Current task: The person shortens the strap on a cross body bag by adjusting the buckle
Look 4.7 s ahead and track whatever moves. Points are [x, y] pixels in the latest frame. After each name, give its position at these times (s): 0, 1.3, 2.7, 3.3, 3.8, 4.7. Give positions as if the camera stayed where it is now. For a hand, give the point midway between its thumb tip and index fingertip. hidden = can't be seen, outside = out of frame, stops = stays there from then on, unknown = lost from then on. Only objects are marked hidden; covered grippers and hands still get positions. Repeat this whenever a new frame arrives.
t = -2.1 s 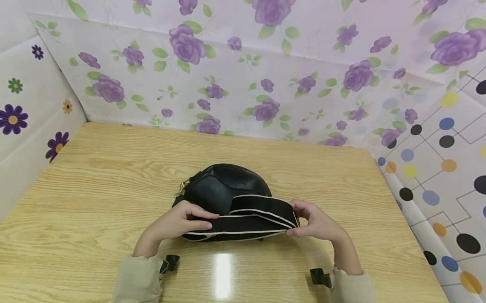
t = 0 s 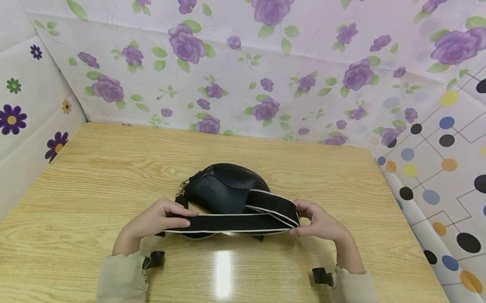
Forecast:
left hand: [193, 217] [181, 214] [185, 223] [205, 223] [205, 222] [229, 230]

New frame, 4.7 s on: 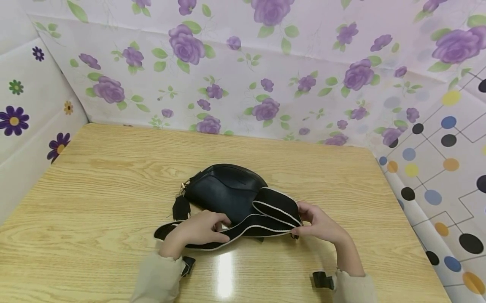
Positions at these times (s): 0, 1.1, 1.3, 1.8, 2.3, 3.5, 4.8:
left hand: [229, 230] [257, 218] [260, 221] [257, 221] [253, 221] [236, 217] [219, 219]

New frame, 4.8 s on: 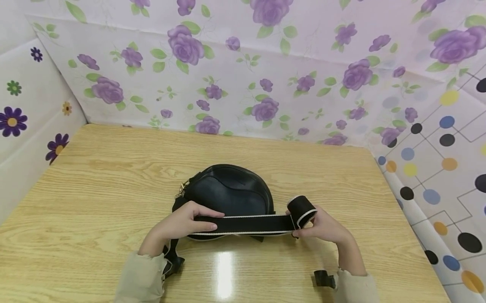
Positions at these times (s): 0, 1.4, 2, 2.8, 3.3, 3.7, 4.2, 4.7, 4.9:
left hand: [218, 219] [206, 219] [205, 221] [215, 227] [230, 226] [242, 225] stops

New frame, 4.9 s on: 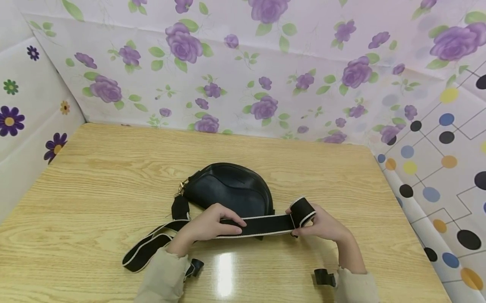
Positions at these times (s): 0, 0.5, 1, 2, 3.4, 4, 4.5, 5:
left hand: [241, 226] [235, 226] [229, 225] [223, 225] [213, 225] [210, 225] [207, 224] [203, 223]

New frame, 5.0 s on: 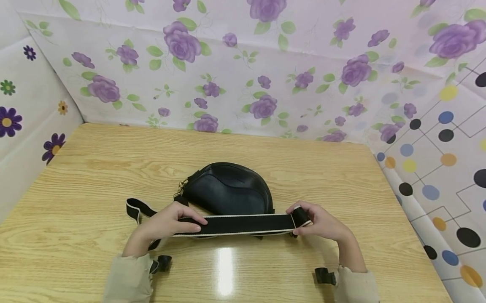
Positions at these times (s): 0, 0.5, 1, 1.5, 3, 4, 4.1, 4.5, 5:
left hand: [202, 224] [199, 223] [208, 223] [218, 220] [249, 217] [241, 215] [240, 215] [234, 215] [230, 215]

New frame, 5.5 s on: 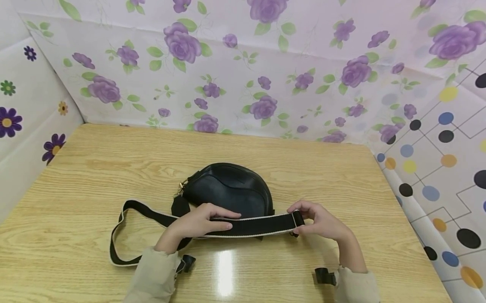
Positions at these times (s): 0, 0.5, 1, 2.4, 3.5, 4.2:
left hand: [234, 218] [250, 222] [253, 225] [241, 226] [232, 232] [223, 243]
right hand: [288, 219] [287, 219] [286, 219] [285, 222] [283, 229] [287, 245]

